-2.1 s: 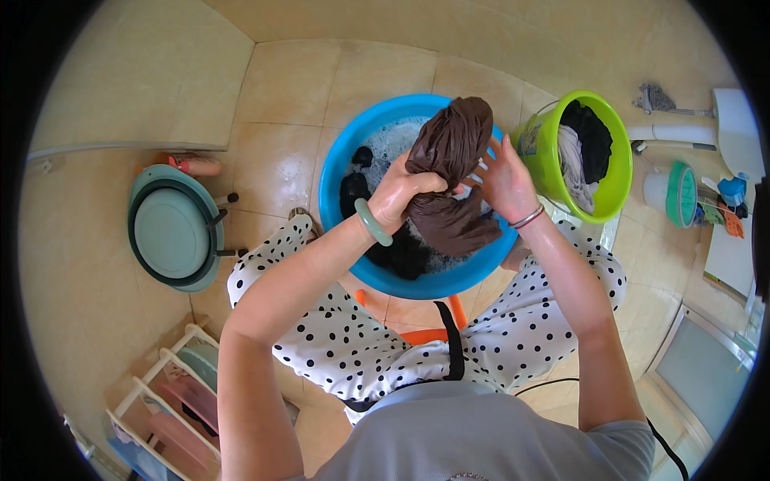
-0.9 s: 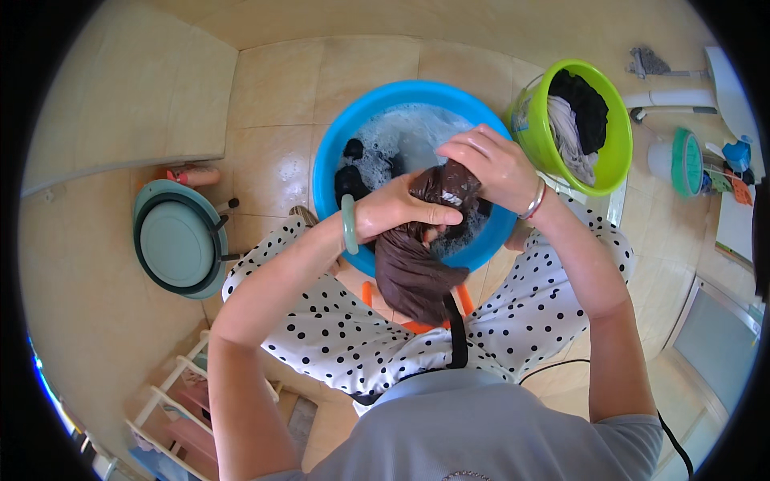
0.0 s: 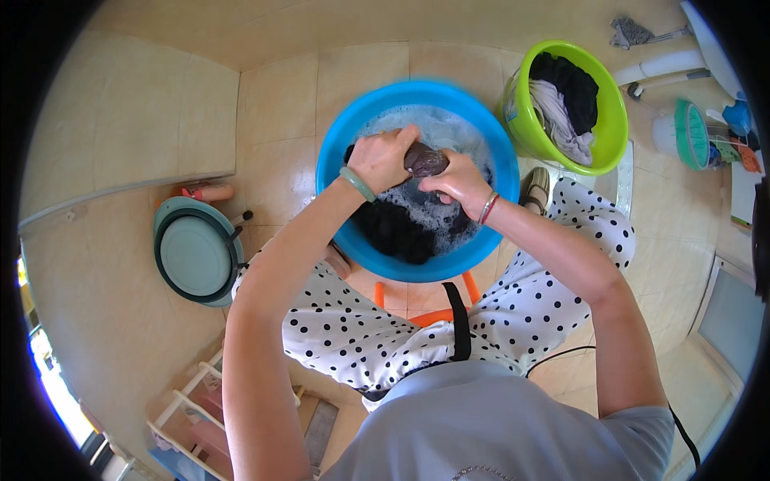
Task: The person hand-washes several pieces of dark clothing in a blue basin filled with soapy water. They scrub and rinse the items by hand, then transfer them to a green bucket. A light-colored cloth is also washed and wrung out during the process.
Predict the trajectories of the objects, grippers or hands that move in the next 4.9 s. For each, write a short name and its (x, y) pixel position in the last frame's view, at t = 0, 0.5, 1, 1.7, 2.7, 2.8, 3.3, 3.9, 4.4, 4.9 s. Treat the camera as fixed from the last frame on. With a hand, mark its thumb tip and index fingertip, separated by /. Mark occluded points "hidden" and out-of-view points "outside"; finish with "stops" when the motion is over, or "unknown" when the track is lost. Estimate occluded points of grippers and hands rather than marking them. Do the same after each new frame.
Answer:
brown garment: (425, 160) (424, 123) (570, 85) (535, 97) stops
white and pale blue patterned cloth: (436, 127) (436, 127) (436, 127) (436, 127) (407, 122) (410, 126) (411, 135) (402, 145) (400, 127) (405, 114)
left hand: (415, 159)/(414, 139) (435, 111)/(395, 83) (595, 80)/(552, 38) (538, 142)/(545, 131) (393, 132)/(425, 135) (406, 135)/(430, 137) (401, 161)/(416, 154) (385, 155)/(380, 157) (385, 142)/(412, 143) (384, 139)/(412, 143)
right hand: (422, 184)/(426, 171) (441, 176)/(443, 114) (574, 124)/(591, 96) (551, 139)/(557, 120) (405, 181)/(411, 157) (399, 194)/(404, 174) (374, 179)/(386, 179) (433, 159)/(439, 152) (391, 193)/(390, 185) (364, 186)/(379, 185)

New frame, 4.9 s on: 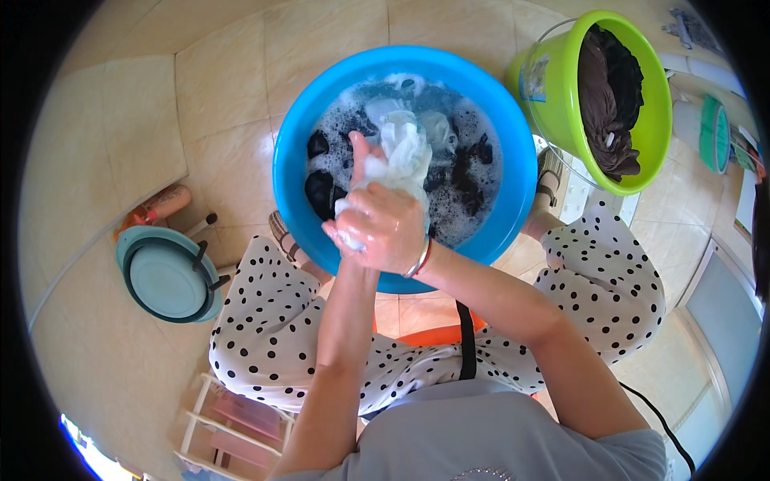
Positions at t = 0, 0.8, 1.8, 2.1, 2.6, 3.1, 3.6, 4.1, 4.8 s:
white and pale blue patterned cloth: (392, 168) (385, 154) (385, 171) (396, 160) (373, 144) (384, 167) (395, 150) (374, 155) (375, 167)
left hand: (355, 139)/(397, 141) (352, 155)/(366, 149) (363, 153)/(381, 149) (443, 187)/(426, 164) (361, 153)/(365, 143) (372, 152)/(396, 145) (366, 154)/(369, 148) (362, 143)/(365, 132) (367, 160)/(393, 153)
right hand: (336, 227)/(356, 227) (420, 161)/(429, 153) (395, 157)/(389, 151) (435, 145)/(440, 133) (387, 168)/(384, 151) (346, 230)/(358, 226) (421, 115)/(429, 125) (386, 165)/(385, 143) (342, 208)/(352, 203)

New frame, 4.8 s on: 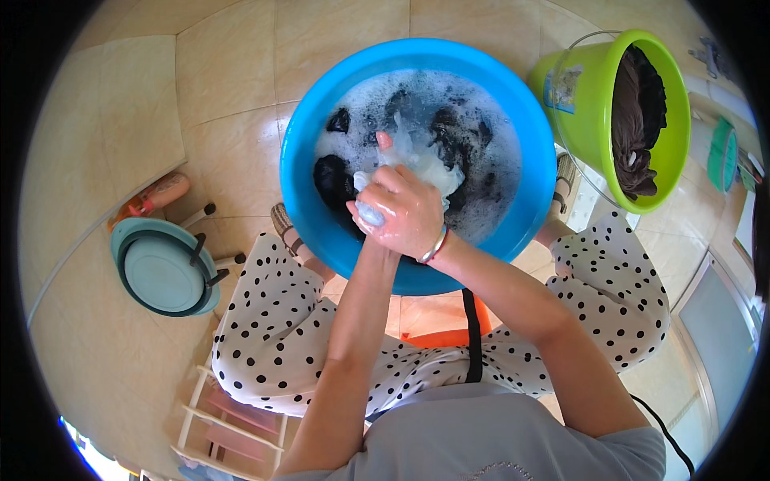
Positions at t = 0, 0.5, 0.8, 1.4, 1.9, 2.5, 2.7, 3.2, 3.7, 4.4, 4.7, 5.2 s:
white and pale blue patterned cloth: (411, 171) (416, 166) (407, 169) (404, 167) (424, 184) (425, 182) (402, 229) (494, 252) (460, 205) (441, 207) (441, 196) (477, 236)
left hand: (387, 156)/(413, 150) (381, 149)/(395, 145) (368, 158)/(371, 155) (373, 144)/(411, 141) (393, 153)/(406, 148) (409, 169)/(387, 144) (356, 173)/(319, 148) unknown
right hand: (360, 206)/(373, 203) (417, 121)/(425, 122) (417, 146)/(421, 128) (359, 234)/(372, 226) (418, 150)/(424, 144) (451, 182)/(459, 159) (496, 199)/(505, 179) (434, 208)/(436, 158) (591, 260)/(514, 204) (461, 241)/(477, 190) (484, 219)/(483, 213) (578, 337)/(520, 322)

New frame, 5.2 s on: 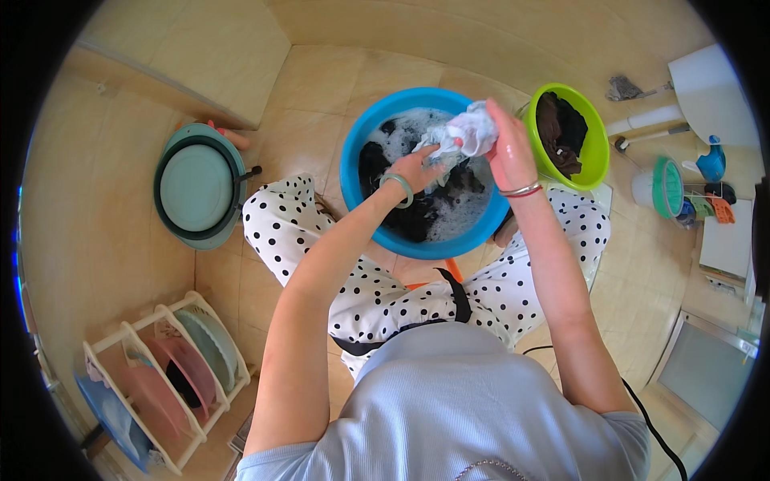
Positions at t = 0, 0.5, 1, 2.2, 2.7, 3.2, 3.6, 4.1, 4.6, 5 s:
white and pale blue patterned cloth: (461, 136) (455, 125) (475, 126) (477, 143) (444, 157) (455, 123) (456, 138) (496, 88) (481, 44) (434, 155)
left hand: (440, 168)/(432, 150) (405, 126)/(402, 118) (439, 160)/(453, 122) (402, 155)/(387, 146) (384, 138)/(378, 135) (381, 85)/(371, 85) (383, 105)/(375, 94) (529, 22)/(505, 0) outside (381, 144)/(382, 141)
right hand: (496, 101)/(477, 111) (535, 104)/(526, 105) (529, 94)/(521, 93) (576, 104)/(568, 97) (522, 150)/(530, 134) (563, 115)/(560, 115) (536, 144)/(550, 123) (549, 21)/outside (441, 119)/(444, 103) (471, 150)/(473, 132)

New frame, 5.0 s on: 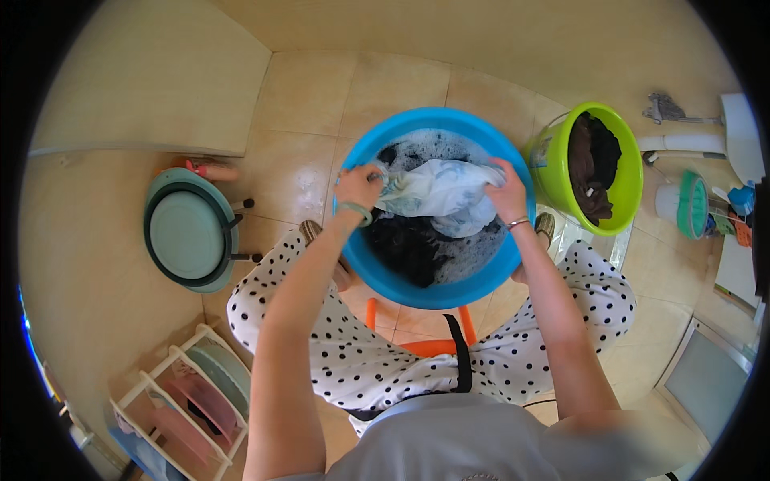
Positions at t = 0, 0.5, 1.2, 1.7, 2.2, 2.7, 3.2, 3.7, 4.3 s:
white and pale blue patterned cloth: (442, 192) (439, 209) (440, 210) (454, 195) (476, 208) (468, 227) (475, 216) (482, 230) (479, 209)
left hand: (379, 182)/(380, 175) (420, 204)/(428, 184) (406, 206)/(408, 202) (413, 177)/(450, 170) (446, 212)/(458, 203) (442, 214)/(480, 214) (488, 231)/(471, 225) (462, 223)/(482, 221) (438, 192)/(451, 189)
right hand: (486, 185)/(489, 162) (446, 190)/(437, 173) (451, 172)/(451, 157) (472, 232)/(473, 198) (508, 190)/(516, 161) (498, 178)/(455, 182) (465, 187)/(468, 172) (525, 166)/(474, 169) (510, 182)/(515, 178)

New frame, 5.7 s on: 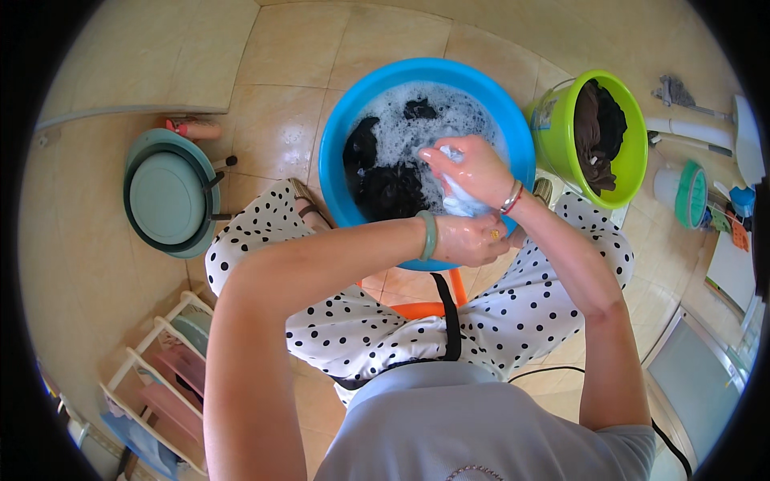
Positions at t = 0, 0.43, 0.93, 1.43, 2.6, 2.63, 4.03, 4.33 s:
white and pale blue patterned cloth: (461, 192) (465, 174) (443, 152) (564, 100) (613, 155) stops
black garment: hidden hidden hidden hidden (447, 168) (447, 168) (446, 167) (428, 167)
left hand: (472, 247)/(481, 241) (476, 230)/(482, 227) (381, 93)/(412, 100) (551, 87)/(529, 65) (412, 169)/(409, 158) (410, 171)/(408, 160) (410, 147)/(413, 152) (412, 150)/(405, 153)
right hand: (422, 155)/(435, 173) (453, 127)/(448, 149) (493, 141)/(472, 124) (592, 126)/(591, 115) (449, 166)/(473, 140) (447, 168)/(471, 144) (464, 160)/(479, 157) (442, 168)/(457, 164)

